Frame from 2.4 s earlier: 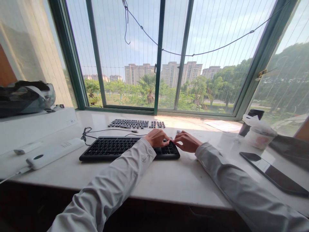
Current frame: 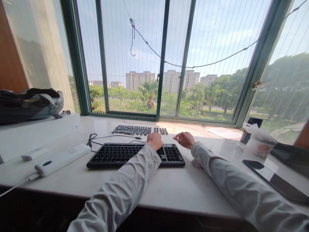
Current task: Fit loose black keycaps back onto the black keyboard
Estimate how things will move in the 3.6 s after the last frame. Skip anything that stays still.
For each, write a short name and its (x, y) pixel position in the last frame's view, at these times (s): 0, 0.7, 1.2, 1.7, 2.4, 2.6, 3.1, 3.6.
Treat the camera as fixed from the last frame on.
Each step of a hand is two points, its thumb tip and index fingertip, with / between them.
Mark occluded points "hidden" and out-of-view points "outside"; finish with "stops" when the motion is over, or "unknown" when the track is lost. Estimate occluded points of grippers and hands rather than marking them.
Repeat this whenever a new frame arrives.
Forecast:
small black keycap: hidden (167, 133) (172, 137) (177, 153) (177, 157) stops
left hand: (161, 141)/(159, 140) (162, 140)/(160, 140) (166, 138)/(166, 137) (176, 155)/(177, 152) (176, 159)/(176, 156) stops
right hand: (174, 138)/(175, 139) (169, 133)/(170, 136) (174, 137)/(174, 139) (178, 154)/(179, 155) (179, 158)/(178, 158) (180, 159)/(179, 160) (182, 161)/(180, 161) (179, 159)/(177, 158)

